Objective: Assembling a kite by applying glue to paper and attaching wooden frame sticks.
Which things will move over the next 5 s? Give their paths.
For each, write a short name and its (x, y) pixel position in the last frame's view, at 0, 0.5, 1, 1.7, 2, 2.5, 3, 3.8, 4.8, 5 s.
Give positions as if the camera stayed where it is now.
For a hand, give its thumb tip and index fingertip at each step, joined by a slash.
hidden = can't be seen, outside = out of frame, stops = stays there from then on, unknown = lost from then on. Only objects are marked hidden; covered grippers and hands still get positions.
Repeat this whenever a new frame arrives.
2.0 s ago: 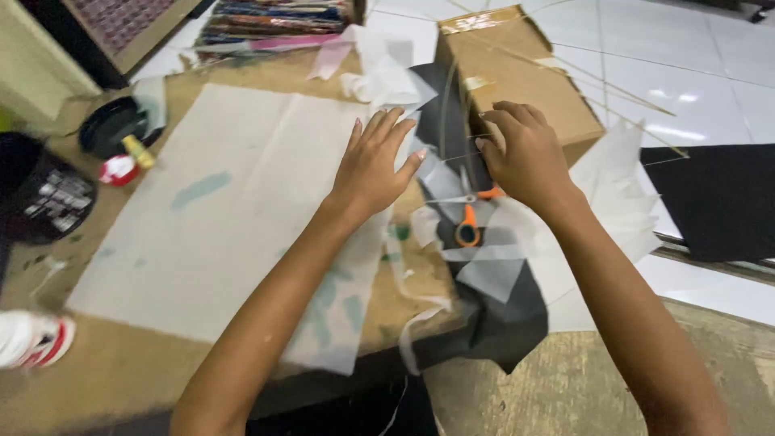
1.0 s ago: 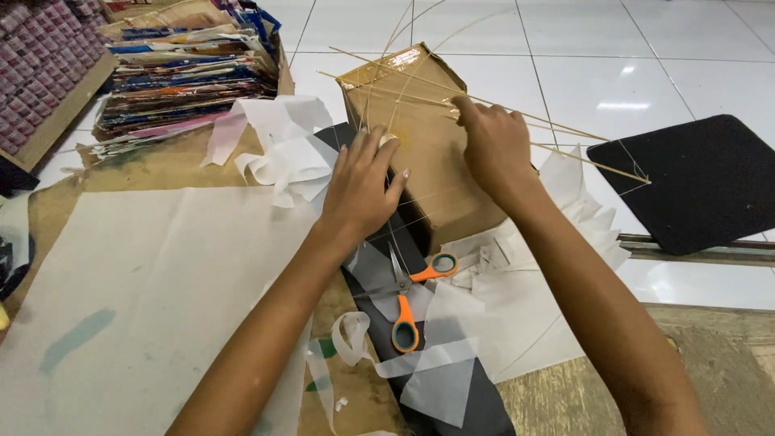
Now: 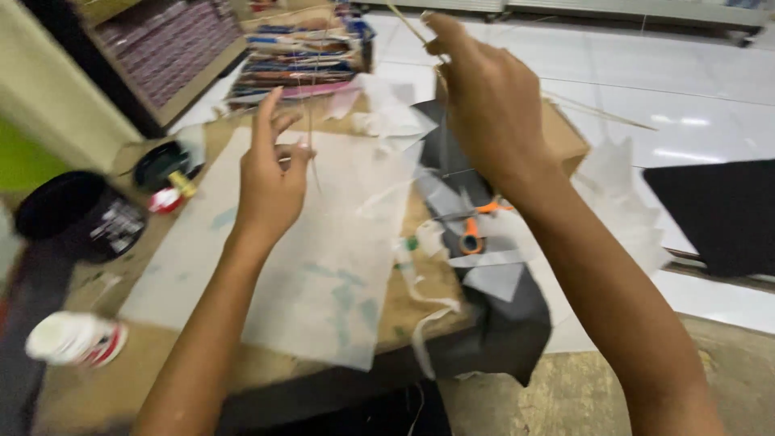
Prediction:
bamboo kite frame: (442, 58) (267, 163) (279, 230) (275, 236) (273, 239) (248, 244) stops
white glue jar with red label: (77, 339) (77, 339) (77, 339) (77, 339) (77, 339) (77, 339) (94, 330) (121, 315) (180, 295) (185, 298)
left hand: (304, 143)/(279, 91) (174, 217)/(158, 179) (172, 232)/(169, 201) (199, 242)/(196, 217) (214, 233)/(214, 211) (212, 233)/(212, 212) (71, 275)/(63, 246) (40, 305)/(92, 286) (141, 290)/(167, 262) (149, 295)/(178, 270)
right hand: (453, 79)/(432, 22) (310, 180)/(287, 150) (277, 208)/(268, 185) (281, 225)/(272, 205) (271, 213)/(270, 193) (266, 208)/(257, 192) (114, 280)/(104, 254) (102, 359)/(81, 339) (206, 329)/(190, 307) (204, 331)/(187, 308)

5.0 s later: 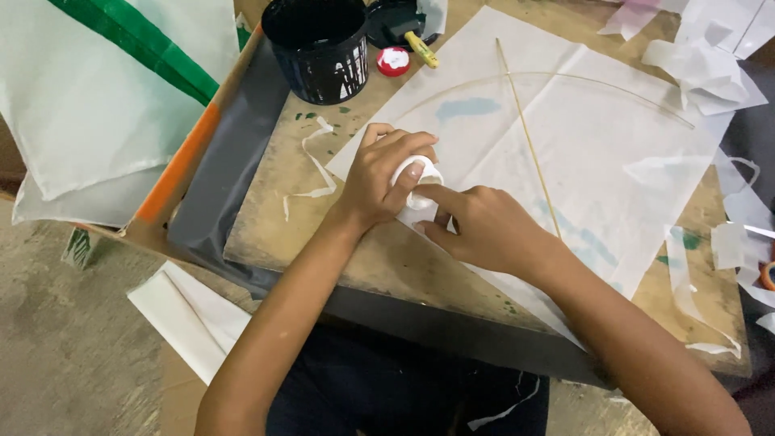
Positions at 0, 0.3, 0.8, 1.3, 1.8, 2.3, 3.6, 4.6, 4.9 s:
bamboo kite frame: (532, 151) (532, 151) (532, 151) (532, 151) (532, 151) (532, 151) (532, 151) (532, 151) (533, 169)
white glue jar with red label: (415, 180) (416, 181) (417, 188) (417, 189) (416, 186) (415, 186) (355, 136) (341, 157) (341, 157)
left hand: (418, 164)/(439, 147) (414, 169)/(437, 148) (422, 178)/(443, 155) (422, 179)/(441, 155) (417, 177)/(439, 157) (414, 171)/(438, 149) (320, 111)/(331, 84) (441, 183)/(447, 160) (462, 138)/(465, 132)
right hand: (430, 226)/(415, 193) (430, 229)/(416, 199) (431, 234)/(420, 202) (428, 249)/(414, 211) (428, 239)/(420, 209) (428, 250)/(413, 212) (455, 168)/(448, 151) (524, 108)/(523, 92) (529, 150)/(543, 100)

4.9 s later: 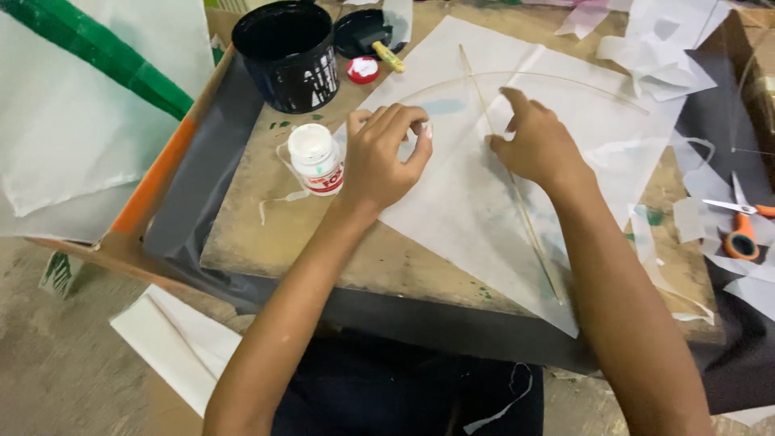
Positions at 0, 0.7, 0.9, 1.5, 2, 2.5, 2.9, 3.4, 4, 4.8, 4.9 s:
bamboo kite frame: (501, 160) (508, 142) (505, 133) (521, 129) (534, 120) (543, 107) (529, 96) (530, 92) (524, 87) (528, 78) (529, 77)
left hand: (426, 129)/(428, 124) (478, 160)/(469, 153) (485, 166)/(467, 165) (484, 166)/(476, 157) (504, 212)/(477, 199) (496, 206)/(484, 175) (470, 153)/(464, 125) (457, 134)/(440, 140) (448, 137)/(456, 155) (452, 128)/(459, 140) (453, 128)/(462, 137)
right hand: (495, 142)/(505, 94) (499, 114)/(515, 71) (497, 126)/(508, 75) (520, 109)/(526, 76) (534, 85)/(565, 53) (541, 87)/(582, 52) (512, 106)/(536, 65) (491, 143)/(484, 100) (494, 151)/(463, 125) (506, 141)/(459, 120) (512, 144)/(462, 117)

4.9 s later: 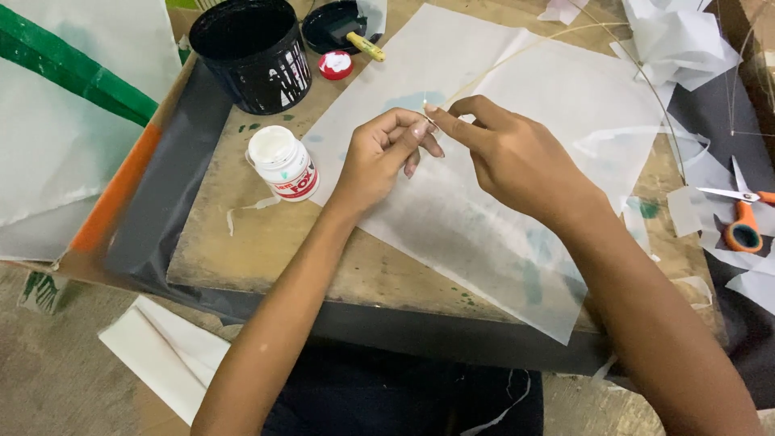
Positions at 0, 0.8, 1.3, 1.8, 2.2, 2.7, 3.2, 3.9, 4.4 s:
bamboo kite frame: (499, 63) (507, 60) (506, 59) (515, 62) (495, 76) (482, 92) (486, 91) (479, 92) (478, 89)
left hand: (421, 123)/(434, 133) (421, 125)/(429, 137) (420, 125)/(429, 132) (416, 146)/(421, 157) (441, 170)/(442, 186) (443, 189)/(441, 198) (439, 193)/(437, 201) stops
right hand: (488, 137)/(431, 111) (488, 128)/(437, 99) (478, 135)/(425, 112) (490, 127)/(455, 89) (483, 153)/(445, 129) (476, 176)/(433, 151) (497, 164)/(452, 148) (499, 153)/(463, 138) (510, 149)/(469, 127)

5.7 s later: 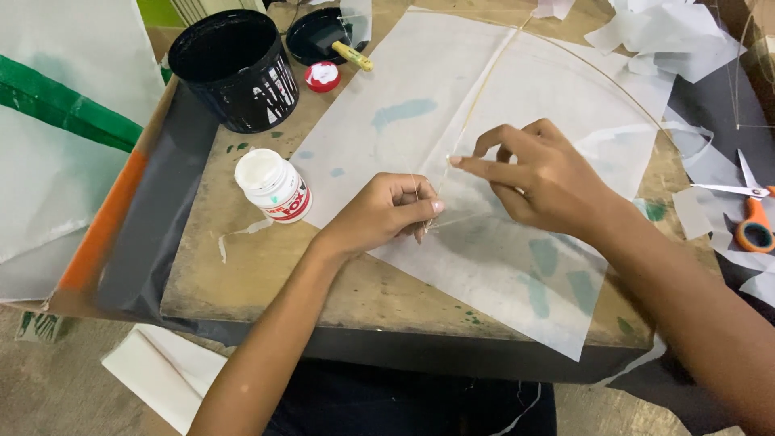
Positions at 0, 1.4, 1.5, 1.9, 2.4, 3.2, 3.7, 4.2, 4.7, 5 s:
bamboo kite frame: (473, 103) (476, 113) (477, 110) (481, 123) (479, 131) (482, 142) (462, 144) (459, 150) stops
left hand: (441, 208)/(437, 219) (442, 218)/(435, 229) (441, 221)/(434, 233) (454, 244)/(442, 255) (414, 218)/(382, 273) (453, 210)/(460, 195) (448, 204)/(454, 189) (440, 208)/(447, 196) (434, 214)/(443, 201) (435, 215)/(442, 201)
right hand: (498, 166)/(457, 166) (511, 154)/(475, 148) (512, 152)/(475, 144) (485, 156)/(488, 107) (466, 192)/(479, 118) (501, 195)/(458, 149) (500, 184)/(465, 182) (504, 176)/(467, 170) (505, 172)/(470, 168) (494, 188)/(461, 189)

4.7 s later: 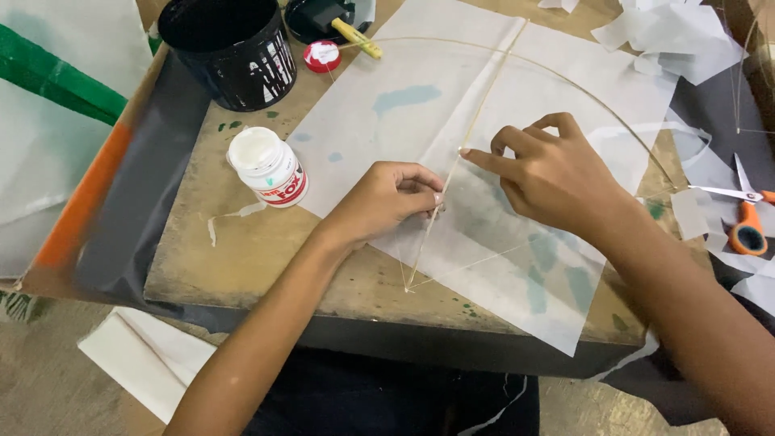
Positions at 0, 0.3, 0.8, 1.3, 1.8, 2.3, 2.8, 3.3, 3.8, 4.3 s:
white glue jar with red label: (268, 167) (268, 167) (268, 167) (268, 167) (268, 167) (270, 170) (309, 205) (322, 224) (321, 227) (322, 231)
left hand: (435, 204)/(444, 192) (436, 205)/(443, 192) (430, 204)/(441, 190) (427, 162)/(429, 155) (307, 160)/(314, 147) (204, 158)/(203, 143) (262, 172)/(305, 184) (287, 201)/(321, 203) (289, 209)/(321, 206) (291, 216)/(323, 210)
right hand: (509, 165)/(473, 159) (497, 180)/(463, 181) (505, 156)/(474, 140) (501, 132)/(483, 107) (354, 162)/(327, 132) (280, 191)/(253, 124) (319, 239)/(302, 222) (351, 274)/(334, 245) (346, 288)/(333, 249) (337, 291)/(331, 257)

